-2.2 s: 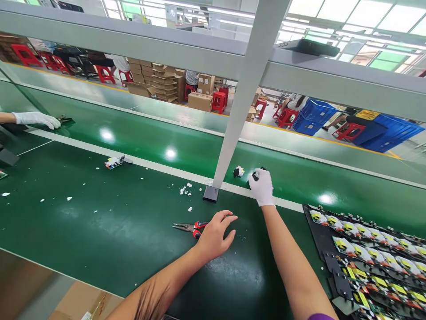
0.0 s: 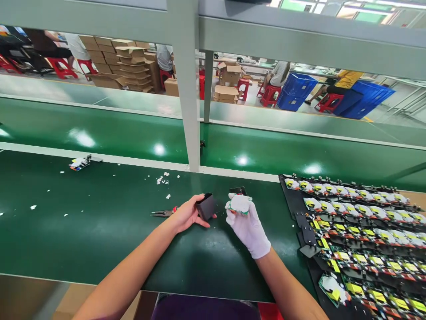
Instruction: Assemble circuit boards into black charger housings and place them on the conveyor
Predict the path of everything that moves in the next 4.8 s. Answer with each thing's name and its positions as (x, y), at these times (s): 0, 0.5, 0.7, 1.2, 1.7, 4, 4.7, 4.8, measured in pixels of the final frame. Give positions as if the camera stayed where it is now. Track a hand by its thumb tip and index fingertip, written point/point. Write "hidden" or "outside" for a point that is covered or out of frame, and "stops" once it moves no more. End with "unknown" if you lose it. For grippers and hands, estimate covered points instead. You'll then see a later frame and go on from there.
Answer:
circuit board with white paste and wired plug cap: (240, 204) (233, 211) (232, 216) (230, 222) (229, 221) hidden (227, 221) (227, 223)
black charger housing: (206, 207) (209, 216) (210, 217) (209, 217) (209, 211) hidden (216, 224) (214, 224)
left hand: (206, 195)/(214, 201) (222, 235)/(218, 206) (222, 237)/(217, 206) (220, 231)/(215, 205) (214, 219)/(207, 200) unknown
right hand: (248, 197)/(231, 195) (235, 212)/(229, 200) (231, 219)/(227, 202) (226, 230)/(224, 209) (224, 226)/(227, 207) unknown

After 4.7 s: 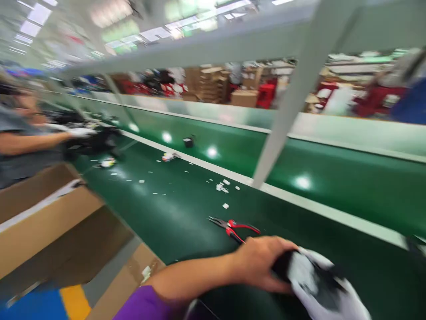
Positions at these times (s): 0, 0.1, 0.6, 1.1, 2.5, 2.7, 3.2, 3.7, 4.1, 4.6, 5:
circuit board with white paste and wired plug cap: (306, 274) (303, 275) (310, 279) (306, 280) (307, 285) (307, 285) (323, 289) (311, 285) (307, 284) (306, 282) (307, 281)
left hand: (300, 300)/(303, 255) (294, 291)/(301, 256) (286, 284)/(297, 254) (287, 283)/(301, 257) (294, 292)/(304, 261) (293, 289)/(305, 261) stops
right hand: (291, 261)/(296, 247) (296, 274)/(303, 259) (297, 283)/(310, 258) (291, 284)/(307, 258) (294, 296)/(308, 267) (293, 290)/(301, 273) (308, 300)/(335, 273) (295, 290)/(308, 286) (293, 288)/(304, 286) (293, 286)/(301, 275) (293, 286)/(310, 264)

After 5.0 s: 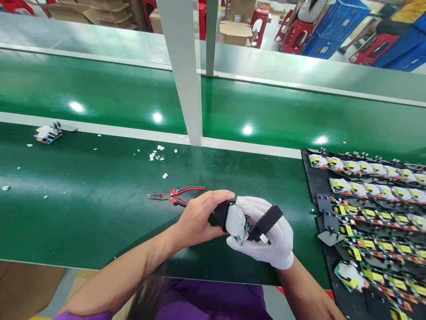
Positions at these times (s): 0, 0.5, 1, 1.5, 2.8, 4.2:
circuit board with white paste and wired plug cap: (237, 222) (243, 219) (252, 217) (241, 220) (238, 223) (248, 210)
black charger housing: (222, 215) (222, 213) (225, 211) (221, 215) (221, 218) (222, 205)
left hand: (231, 224)/(234, 199) (232, 223)/(234, 196) (236, 228)/(233, 195) (229, 225)/(234, 198) (228, 221)/(237, 200) (229, 218)/(229, 192)
right hand: (228, 230)/(237, 209) (235, 228)/(245, 201) (244, 223)/(256, 197) (232, 229)/(242, 201) (228, 230)/(236, 206) (243, 222)/(252, 191)

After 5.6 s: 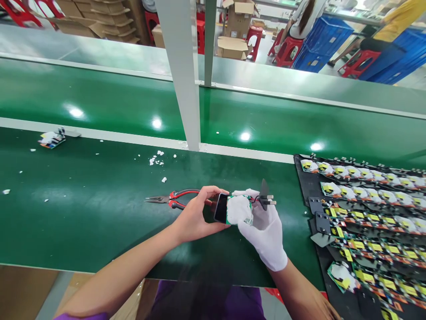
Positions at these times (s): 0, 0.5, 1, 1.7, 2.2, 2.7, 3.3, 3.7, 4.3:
circuit board with white paste and wired plug cap: (240, 210) (232, 214) (230, 217) (229, 224) (227, 223) (225, 219) (225, 220) (223, 221) (221, 225)
black charger housing: (220, 208) (215, 212) (213, 213) (215, 217) (215, 215) (215, 213) (217, 215) (219, 218) (220, 223)
left hand: (229, 224)/(222, 195) (224, 226)/(225, 197) (224, 226)/(225, 197) (225, 229)/(226, 204) (222, 224)/(226, 204) (226, 227)/(226, 201) (226, 232)/(225, 202) (230, 232)/(224, 201) (229, 244)/(224, 202)
right hand: (234, 217)/(244, 192) (224, 224)/(232, 197) (223, 225)/(229, 198) (222, 234)/(219, 221) (221, 231)/(216, 219) (222, 224)/(224, 212) (226, 225)/(225, 219) (239, 219)/(229, 205) (232, 216)/(227, 202)

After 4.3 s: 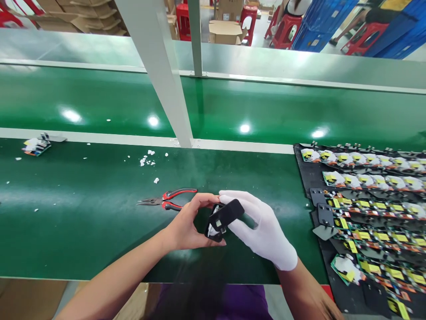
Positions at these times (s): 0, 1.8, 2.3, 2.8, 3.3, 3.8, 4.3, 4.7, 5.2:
circuit board with white paste and wired plug cap: (216, 226) (218, 228) (211, 237) (209, 243) (209, 241) (215, 227) (211, 209) (212, 199) (225, 206)
black charger housing: (215, 223) (214, 228) (206, 237) (205, 241) (205, 240) (211, 224) (209, 210) (210, 200) (217, 204)
left hand: (225, 245)/(218, 202) (214, 247)/(231, 221) (212, 247)/(220, 234) (213, 253)/(222, 243) (217, 247)/(231, 233) (220, 240)/(228, 205) (217, 221)/(221, 192) (219, 210)/(219, 185) (208, 221)/(224, 194)
right hand: (226, 216)/(220, 202) (223, 227)/(228, 223) (222, 238)/(216, 237) (225, 242)/(214, 243) (227, 241)/(216, 238) (247, 240)/(239, 239) (238, 214)/(232, 198) (215, 206)/(210, 190) (210, 215)/(215, 183)

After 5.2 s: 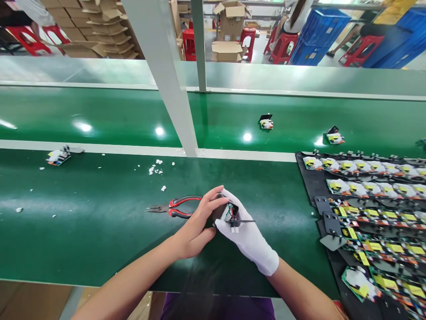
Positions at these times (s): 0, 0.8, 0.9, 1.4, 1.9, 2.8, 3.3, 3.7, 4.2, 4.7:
circuit board with white paste and wired plug cap: (229, 213) (221, 216) (222, 214) (221, 214) (219, 209) hidden hidden hidden (219, 201) (217, 196)
black charger housing: (222, 212) (222, 212) (223, 211) (223, 212) (222, 209) (219, 203) (219, 205) (218, 202) (220, 213) (220, 218)
left hand: (212, 228)/(228, 201) (220, 219)/(218, 196) (220, 218)/(217, 196) (222, 217)/(215, 200) (217, 202)/(213, 192) (217, 201)/(219, 203) (214, 190)/(218, 216) (214, 193)/(218, 217) (220, 215)/(220, 200) (219, 216)/(216, 202)
right hand: (214, 222)/(219, 190) (212, 224)/(215, 193) (212, 224)/(215, 193) (213, 222)/(214, 195) (212, 221)/(212, 192) (221, 213)/(222, 183) (225, 204)/(221, 186) (226, 207)/(221, 186) (217, 222)/(218, 193) (213, 225)/(220, 204)

